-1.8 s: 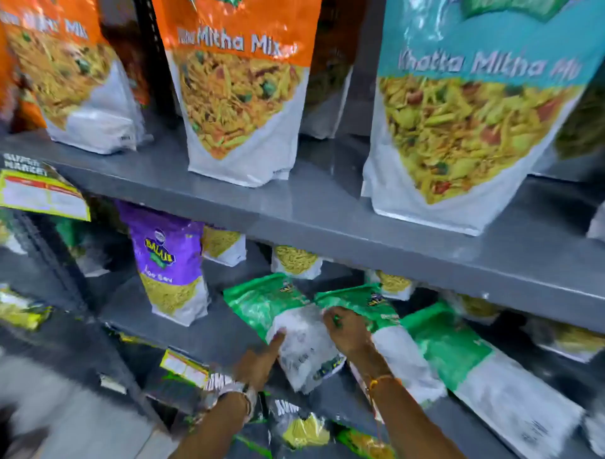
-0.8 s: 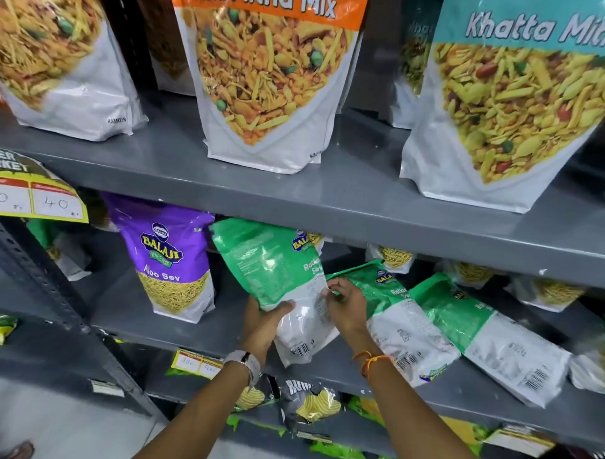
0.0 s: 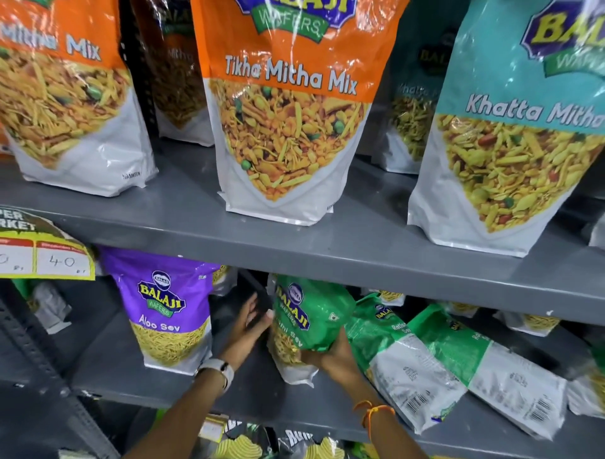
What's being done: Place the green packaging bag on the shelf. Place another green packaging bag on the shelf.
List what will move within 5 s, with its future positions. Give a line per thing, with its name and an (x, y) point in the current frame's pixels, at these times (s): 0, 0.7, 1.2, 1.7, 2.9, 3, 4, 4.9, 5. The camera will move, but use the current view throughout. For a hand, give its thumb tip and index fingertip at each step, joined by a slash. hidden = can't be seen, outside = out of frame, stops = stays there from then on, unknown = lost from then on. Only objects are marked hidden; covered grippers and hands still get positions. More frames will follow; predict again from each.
green Balaji Ratlami Sev bag: (302, 326) (291, 322) (283, 325) stops
green Balaji Ratlami Sev bag: (399, 362) (399, 362) (399, 362) (399, 362) (407, 337) stops
left hand: (271, 314)/(258, 293) (276, 330)/(264, 311) (343, 386)/(340, 412) (402, 371)/(396, 377) (378, 328)/(368, 329) (372, 336)/(370, 340) (396, 377)/(360, 333) (398, 395)/(374, 395) (447, 410)/(430, 423)
right hand: (300, 363)/(316, 324) (307, 352)/(318, 356) (422, 333)/(425, 342) (422, 358)/(439, 368) (383, 375)/(416, 347) (381, 374)/(409, 343) (396, 386)/(417, 346) (463, 356)/(471, 340) (496, 345)/(502, 335)

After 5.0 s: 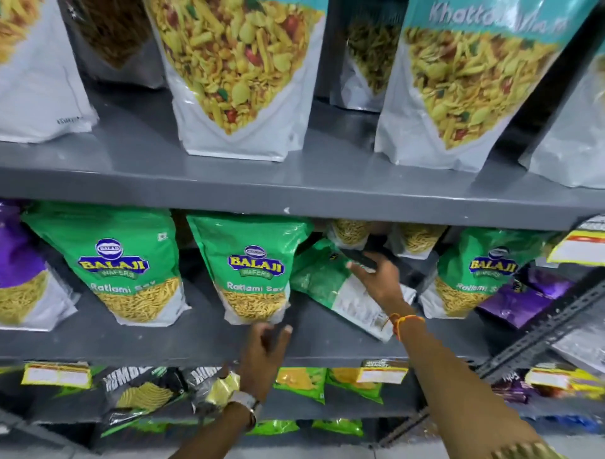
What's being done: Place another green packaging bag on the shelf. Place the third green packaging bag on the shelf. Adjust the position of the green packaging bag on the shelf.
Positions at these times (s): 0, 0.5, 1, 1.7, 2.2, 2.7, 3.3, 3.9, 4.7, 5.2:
green Balaji Ratlami Sev bag: (350, 290) (348, 288) (369, 271) (377, 270) (374, 274) (372, 271) (367, 267) (367, 266) (367, 266) (361, 265)
left hand: (288, 326)/(275, 339) (364, 295)/(365, 304) (359, 280)/(353, 269) (368, 272)/(360, 259) (344, 267)/(338, 259) (370, 291)/(348, 272) (357, 297)/(339, 277) (458, 295)/(423, 270) (456, 300)/(434, 277) (337, 308)/(306, 283)
right hand: (347, 265)/(359, 256) (369, 276)/(372, 281) (386, 275)/(395, 271) (360, 307)/(385, 287) (369, 306)/(384, 280) (378, 306)/(386, 275) (378, 297)/(387, 281) (446, 314)/(468, 289) (459, 318)/(477, 299) (380, 301)/(384, 281)

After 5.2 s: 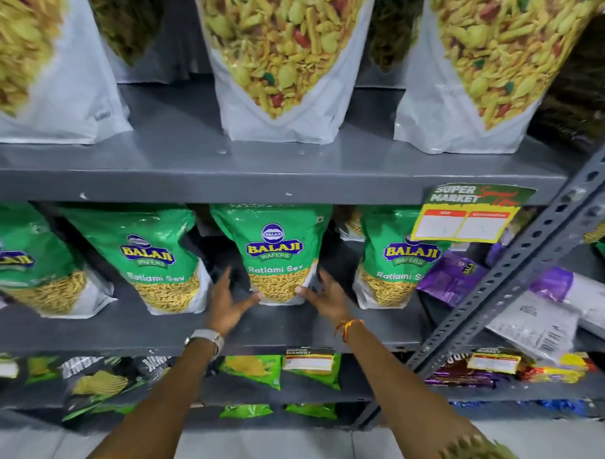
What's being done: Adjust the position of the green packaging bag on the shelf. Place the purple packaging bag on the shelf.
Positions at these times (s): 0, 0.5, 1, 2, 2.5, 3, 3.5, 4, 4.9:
green Balaji Ratlami Sev bag: (36, 265) (36, 265) (36, 265) (36, 265) (36, 265) (36, 261) (42, 262) (18, 261) (18, 261)
green Balaji Ratlami Sev bag: (151, 258) (151, 258) (151, 258) (172, 260) (167, 258) stops
green Balaji Ratlami Sev bag: (275, 252) (281, 256) (290, 263) stops
left hand: (260, 297)/(233, 272) (271, 297)/(265, 285) (213, 307)/(208, 316) (168, 298)/(166, 271) (56, 310)/(51, 320) (40, 296)/(35, 273) (58, 302)/(49, 282) outside outside
right hand: (298, 289)/(310, 268) (294, 292)/(304, 274) (249, 319)/(262, 316) (187, 302)/(207, 280) (82, 319)/(106, 310) (60, 309)/(101, 271) (59, 305)/(85, 277) (39, 324)/(53, 318) outside

